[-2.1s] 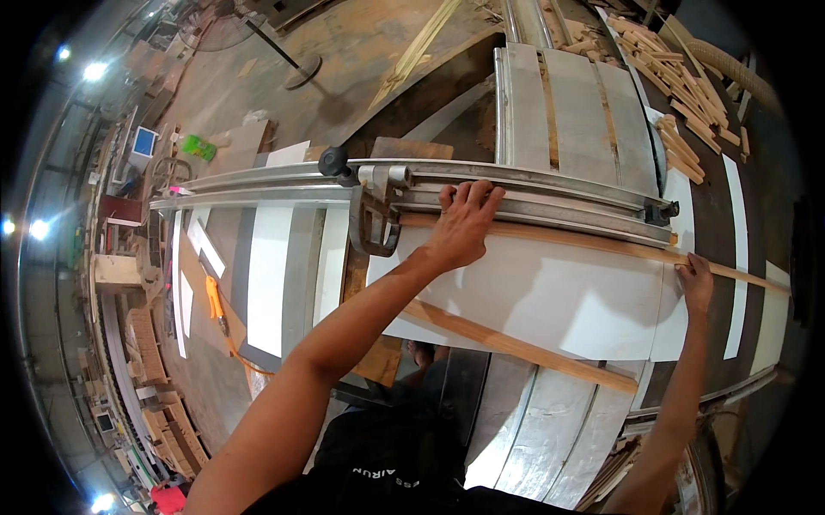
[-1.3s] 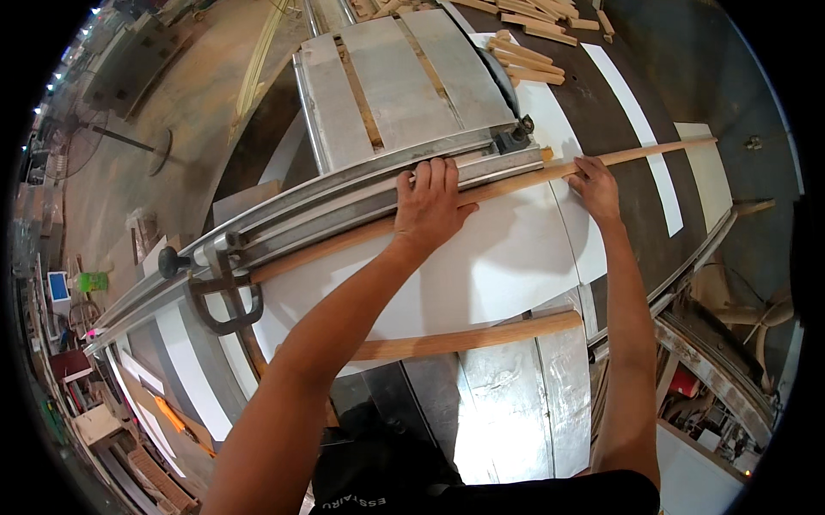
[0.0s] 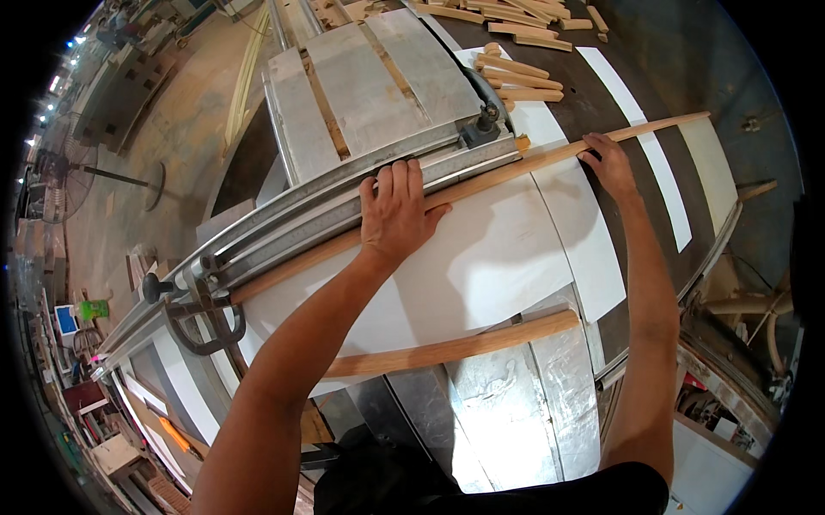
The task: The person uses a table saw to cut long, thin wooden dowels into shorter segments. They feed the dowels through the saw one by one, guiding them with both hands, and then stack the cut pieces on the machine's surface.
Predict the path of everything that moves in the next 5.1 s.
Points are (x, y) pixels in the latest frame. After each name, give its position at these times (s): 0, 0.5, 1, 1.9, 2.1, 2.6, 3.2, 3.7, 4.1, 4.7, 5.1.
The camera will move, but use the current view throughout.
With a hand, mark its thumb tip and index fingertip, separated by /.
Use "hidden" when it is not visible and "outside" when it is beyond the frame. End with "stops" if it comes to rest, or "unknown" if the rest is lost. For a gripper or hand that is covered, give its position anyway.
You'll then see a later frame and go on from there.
long wooden dowel: (503, 175) (498, 175) (621, 133) (638, 179) (633, 180) (623, 180) (574, 252) (481, 219) (476, 206) (465, 211) (457, 211)
cut wooden dowel segment: hidden hidden (364, 233) (367, 230) (369, 230) (365, 233) (379, 288) (411, 376) (428, 389) stops
saw sliding table with metal fence: (338, 211) (338, 211) (340, 210) (336, 206) (337, 203) (335, 209) (320, 223) stops
left hand: (446, 210)/(411, 163) (444, 210)/(410, 163) (444, 208)/(409, 163) (443, 204)/(413, 159) (443, 206)/(414, 159) (441, 210)/(416, 162) (428, 345)/(414, 285) (429, 388)/(429, 360) (357, 272)/(327, 224) (349, 263)/(333, 220) (349, 263)/(335, 213)
right hand: (583, 154)/(587, 136) (581, 153)/(585, 135) (580, 154)/(584, 137) (609, 231)/(608, 204) (602, 234)/(601, 207) (599, 247)/(595, 219) (530, 320)/(529, 285) (372, 281)/(376, 258) (494, 234)/(493, 209) (582, 179)/(587, 160) (571, 180)/(577, 161)

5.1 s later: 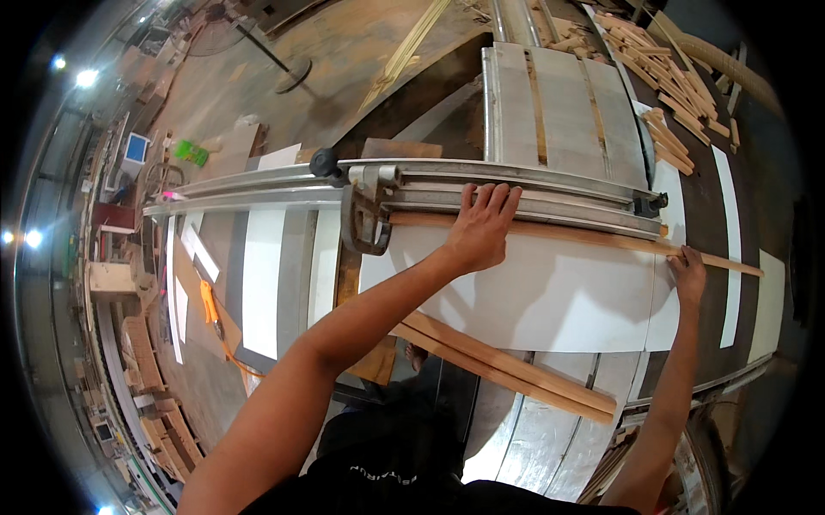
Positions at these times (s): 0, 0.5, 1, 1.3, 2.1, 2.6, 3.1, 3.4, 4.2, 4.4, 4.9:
long wooden dowel: (593, 237) (609, 241) (613, 239) (614, 240) (611, 240) (712, 258) (713, 272) (709, 305) (706, 318) (702, 315) (620, 325)
cut wooden dowel segment: hidden hidden hidden hidden hidden (523, 231) (525, 226) (527, 227) (527, 228) (525, 228) (521, 272)
saw sliding table with metal fence: (432, 191) (506, 199) (506, 198) (506, 199) (500, 198) (499, 198) (494, 186) (496, 184) (493, 188) (482, 190) (482, 190)
left hand: (505, 233)/(519, 189) (594, 247)/(589, 201) (592, 245)/(587, 200) (590, 246)/(588, 199) (591, 246)/(588, 199) (590, 247)/(587, 198) (589, 245)/(588, 197) (587, 244)/(591, 200) (589, 247)/(595, 201) (573, 256)/(588, 217) (526, 335)/(536, 278)
right hand: (673, 259)/(683, 246) (668, 258)/(681, 246) (673, 257)/(684, 244) (680, 258)/(693, 244) (681, 259)/(692, 246) (681, 259)/(692, 245) (682, 285)/(695, 268) (676, 318)/(692, 300) (668, 331)/(684, 313) (666, 326)/(685, 308) (600, 274)/(618, 265)

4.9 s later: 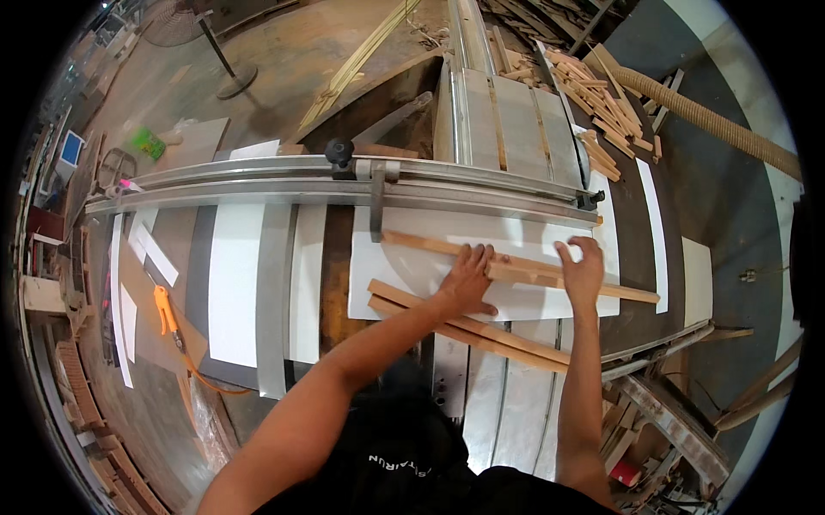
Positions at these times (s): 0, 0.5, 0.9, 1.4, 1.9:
long wooden dowel: (577, 286) (565, 308) (555, 264) (517, 261) (516, 229)
cut wooden dowel segment: (483, 256) (479, 292) (484, 324) stops
left hand: (498, 306)/(501, 258) (487, 346)/(487, 297) (484, 361)/(496, 320) (448, 254)/(452, 244) (455, 233)/(458, 214)
right hand: (557, 248)/(569, 241) (554, 322)/(556, 299) (530, 266)/(537, 259) (515, 261)/(529, 255) (546, 227)/(558, 234)

